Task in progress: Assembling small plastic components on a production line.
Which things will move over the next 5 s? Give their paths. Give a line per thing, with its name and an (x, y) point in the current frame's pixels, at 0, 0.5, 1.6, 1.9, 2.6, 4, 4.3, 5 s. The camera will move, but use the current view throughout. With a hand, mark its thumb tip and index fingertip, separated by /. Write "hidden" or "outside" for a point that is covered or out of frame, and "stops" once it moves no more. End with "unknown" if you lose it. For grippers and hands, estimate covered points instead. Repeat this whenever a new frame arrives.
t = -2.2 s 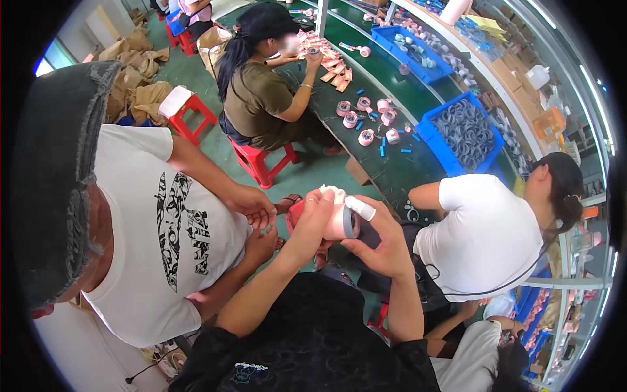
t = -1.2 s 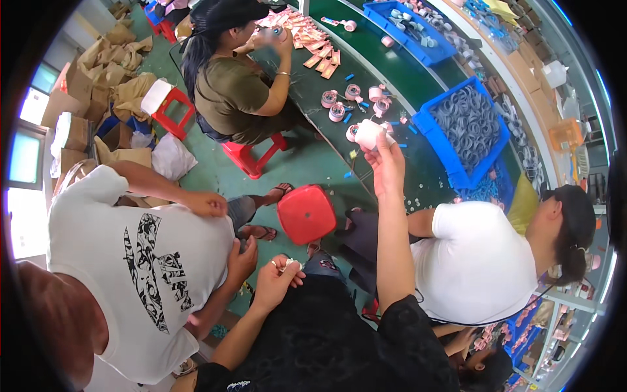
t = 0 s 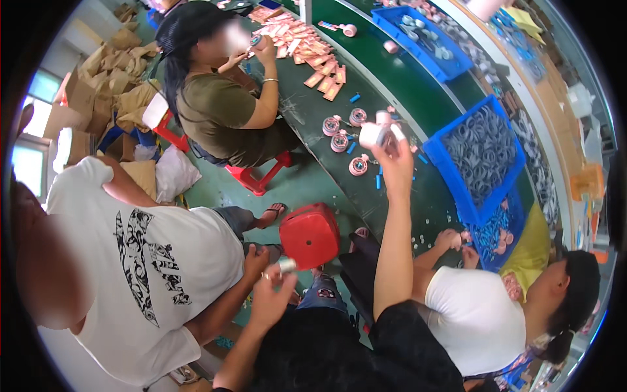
pink fan housing with grey rim: (375, 136) (322, 203) (327, 243) (324, 249) (406, 176) (391, 198) stops
left hand: (293, 277)/(291, 265) (303, 222)/(297, 186) (305, 277)/(292, 285) (308, 285)/(290, 279) (320, 313)/(323, 297) (374, 210)/(392, 219) (387, 243)/(396, 239) (317, 318)/(319, 308)
right hand: (374, 145)/(389, 125) (327, 233)/(335, 184) (326, 274)/(317, 219) (327, 284)/(318, 234) (408, 179)/(418, 175) (458, 144)/(462, 141) (460, 158)/(462, 162) (435, 154)/(435, 150)

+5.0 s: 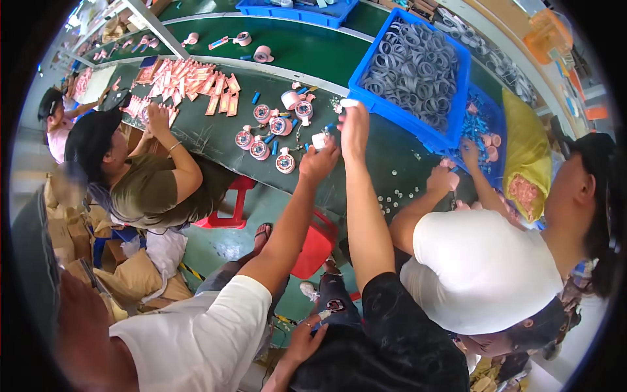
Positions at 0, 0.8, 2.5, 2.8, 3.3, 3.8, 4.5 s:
pink fan housing with circuit board: (285, 163) (286, 160) outside outside outside outside outside
grey plastic ring: hidden (283, 161) outside outside outside outside outside
left hand: (326, 327)/(324, 317) (322, 333)/(321, 322) outside outside outside outside/(333, 390) outside/(323, 387)
right hand: (348, 107)/(348, 102) (285, 165)/(287, 152) outside outside outside outside outside

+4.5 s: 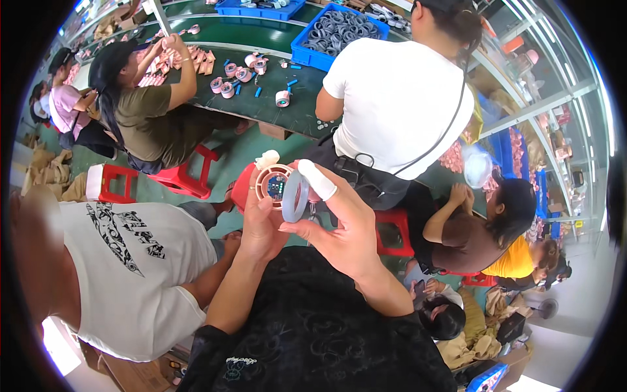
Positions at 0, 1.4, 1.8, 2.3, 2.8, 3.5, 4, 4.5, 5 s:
pink fan housing with circuit board: (274, 186) (276, 185) (275, 193) (271, 207) (262, 200) (228, 174) (200, 180) (205, 181) (190, 164)
grey plastic ring: (295, 196) (285, 188) (285, 193) (280, 215) (260, 210) (232, 163) (201, 170) (201, 173) (183, 157)
left hand: (272, 195)/(273, 158) (275, 209)/(268, 155) (296, 206)/(272, 164) (283, 228)/(263, 181) (248, 210)/(253, 176) (204, 160)/(232, 163) (175, 172)/(202, 170) (184, 170)/(209, 167) (173, 164)/(189, 149)
right hand: (288, 226)/(304, 165) (289, 214)/(290, 165) (294, 209)/(289, 171) (293, 225)/(295, 159) (277, 210)/(279, 180) (247, 158)/(225, 180) (212, 161)/(200, 184) (220, 165)/(212, 189) (231, 155)/(227, 161)

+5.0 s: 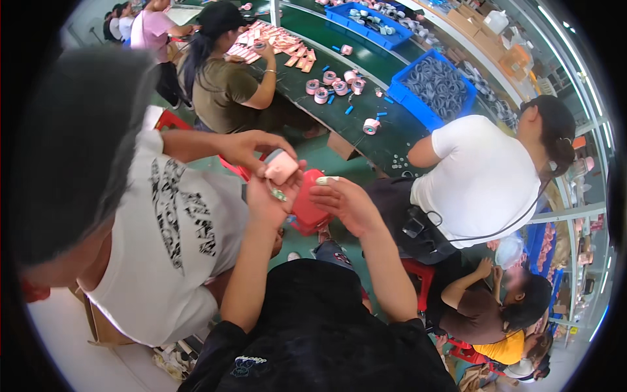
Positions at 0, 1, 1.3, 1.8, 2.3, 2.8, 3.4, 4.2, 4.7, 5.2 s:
grey plastic ring: hidden hidden hidden hidden (348, 98) (338, 108) (342, 100) (349, 85) (358, 186) (344, 250)
left hand: (262, 160)/(284, 152) (318, 213)/(315, 203) (312, 225)/(310, 223) (317, 220)/(315, 218) (318, 220)/(317, 216) (318, 226)/(316, 222) (320, 224)/(319, 218) (318, 222)/(317, 217) (329, 233)/(320, 207) (348, 270)/(345, 236)
right hand: (331, 180)/(321, 182) (404, 91)/(407, 89) (414, 96)/(420, 99) (420, 89)/(423, 93) (349, 95)/(347, 86) (340, 104)/(335, 96) (352, 98)/(350, 92) (347, 93)/(355, 77) (360, 205)/(367, 180) (402, 292)/(418, 255)

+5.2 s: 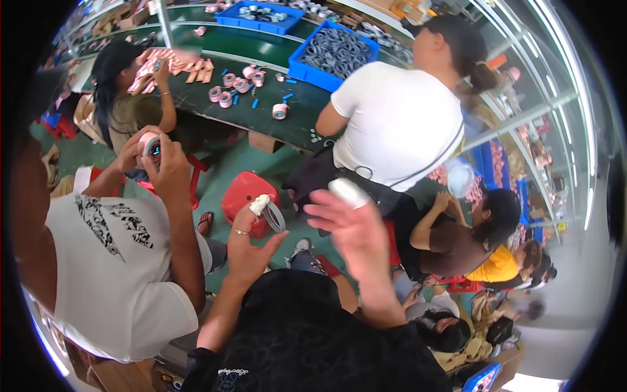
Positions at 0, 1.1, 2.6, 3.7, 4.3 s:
grey plastic ring: (273, 217) (281, 227) (242, 166) (295, 180) (296, 168)
left hand: (286, 237)/(269, 202) (288, 246)/(273, 212) (256, 177)/(232, 158) (306, 190)/(286, 168) (301, 172)/(282, 150)
right hand: (337, 228)/(339, 186) (561, 348)/(610, 206) (340, 237)/(331, 225) (350, 244)/(339, 234) (334, 229)/(326, 217)

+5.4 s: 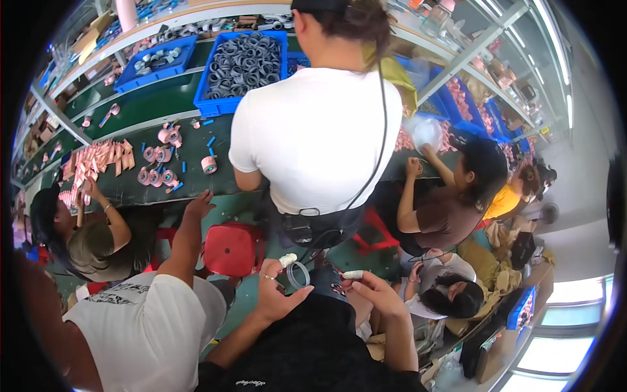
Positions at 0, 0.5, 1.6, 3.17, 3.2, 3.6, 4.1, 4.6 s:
grey plastic ring: (298, 275) (372, 249) (401, 208) (298, 309) (299, 311) (313, 310) (319, 312) (318, 316)
pink fan housing with circuit board: hidden hidden (353, 159) (307, 331) (301, 332) (285, 328) (272, 304) (280, 303)
left hand: (306, 288)/(291, 258) (381, 263)/(371, 237) (411, 219)/(395, 200) (301, 321)/(282, 286) (303, 324)/(280, 289) (266, 314)/(257, 290) (229, 295)/(268, 283) (248, 303)/(269, 276)
right hand: (354, 285)/(346, 277) (392, 185)/(387, 182) (351, 161)/(359, 152) (322, 329)/(306, 287) (318, 330)/(301, 288) (329, 328)/(314, 279) (326, 337)/(313, 285) (320, 338)/(315, 290)

